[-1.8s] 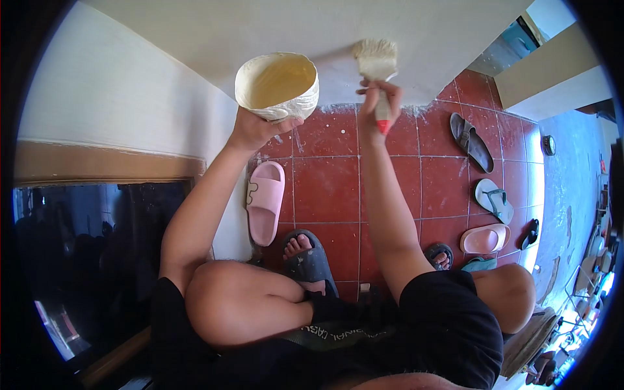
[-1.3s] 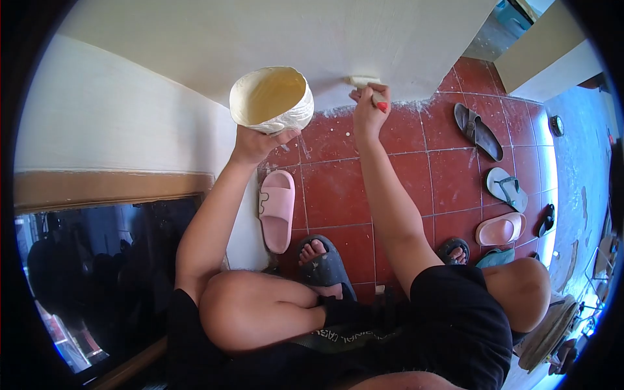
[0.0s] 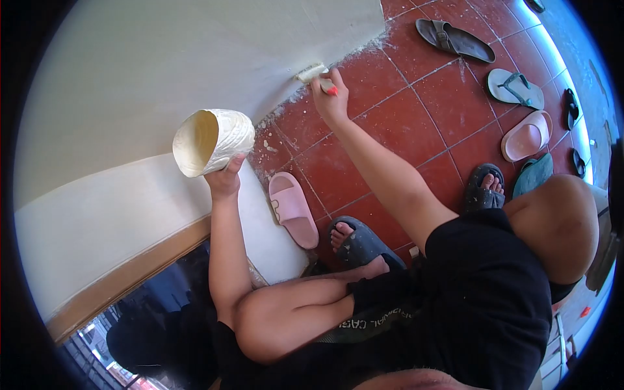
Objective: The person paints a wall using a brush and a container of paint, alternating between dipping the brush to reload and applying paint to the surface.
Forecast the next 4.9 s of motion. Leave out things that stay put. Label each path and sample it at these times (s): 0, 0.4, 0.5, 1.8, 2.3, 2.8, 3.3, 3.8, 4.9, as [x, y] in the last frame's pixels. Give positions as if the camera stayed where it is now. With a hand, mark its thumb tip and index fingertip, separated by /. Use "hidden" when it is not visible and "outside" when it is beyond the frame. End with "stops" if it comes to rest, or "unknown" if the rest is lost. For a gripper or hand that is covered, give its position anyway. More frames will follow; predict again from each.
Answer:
paint-coated brush with red-tipped handle: [320, 80] [315, 75] [313, 68] [316, 60] [328, 90] [305, 46] [313, 71] [263, 17] [340, 77]
cream-coated paint container: [214, 142] [216, 141] [216, 140] [216, 141] [215, 142] [216, 141] [219, 141] [225, 141] [236, 140]
left hand: [240, 150]/[215, 125] [242, 151]/[217, 126] [243, 152]/[217, 128] [246, 155]/[220, 127] [245, 156]/[219, 127] [249, 156]/[226, 129] [250, 158]/[224, 127] [252, 164]/[230, 125] [266, 169]/[236, 123]
right hand: [313, 79]/[320, 79] [308, 74]/[315, 73] [308, 72]/[316, 70] [313, 57]/[319, 57] [328, 90]/[335, 88] [301, 42]/[315, 39] [308, 73]/[318, 71] [258, 28]/[271, 19] [337, 81]/[343, 77]

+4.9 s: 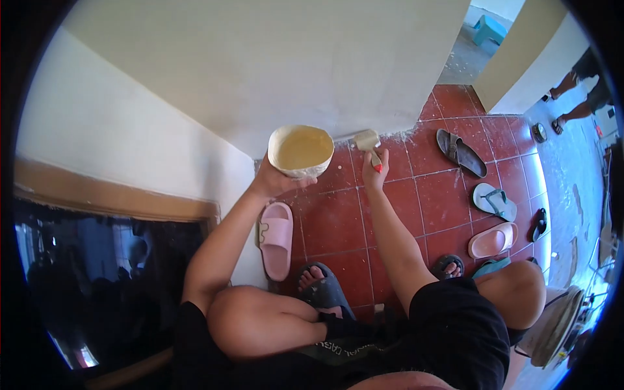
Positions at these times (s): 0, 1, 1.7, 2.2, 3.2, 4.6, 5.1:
paint-coated brush with red-tipped handle: [371, 149] [356, 146] [354, 133] [376, 60] [376, 86] [398, 114] [367, 141]
cream-coated paint container: [300, 151] [288, 143] [275, 139] [274, 139] [284, 149] [299, 160] [293, 146]
left hand: [313, 183]/[304, 139] [305, 173]/[294, 133] [293, 162]/[277, 123] [289, 163]/[275, 123] [293, 175]/[285, 137] [313, 185]/[302, 149] unknown
right hand: [367, 151]/[372, 150] [352, 141]/[358, 144] [351, 135]/[357, 137] [370, 58]/[382, 64] [368, 91]/[378, 92] [391, 121]/[401, 120] [359, 142]/[366, 141]

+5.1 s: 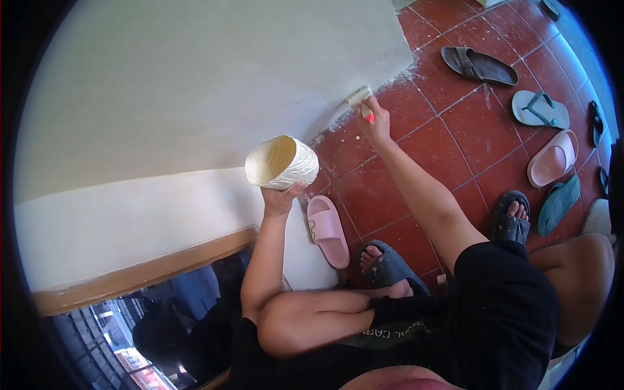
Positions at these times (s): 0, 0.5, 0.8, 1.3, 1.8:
paint-coated brush with red-tipped handle: [363, 103] [342, 103] [363, 111] [352, 109] [288, 65]
cream-coated paint container: [271, 161] [254, 154] [256, 157] [252, 158] [245, 159]
right hand: [355, 109]/[362, 104] [339, 111]/[348, 105] [358, 113]/[365, 109] [346, 107]/[354, 104] [280, 73]/[294, 65]

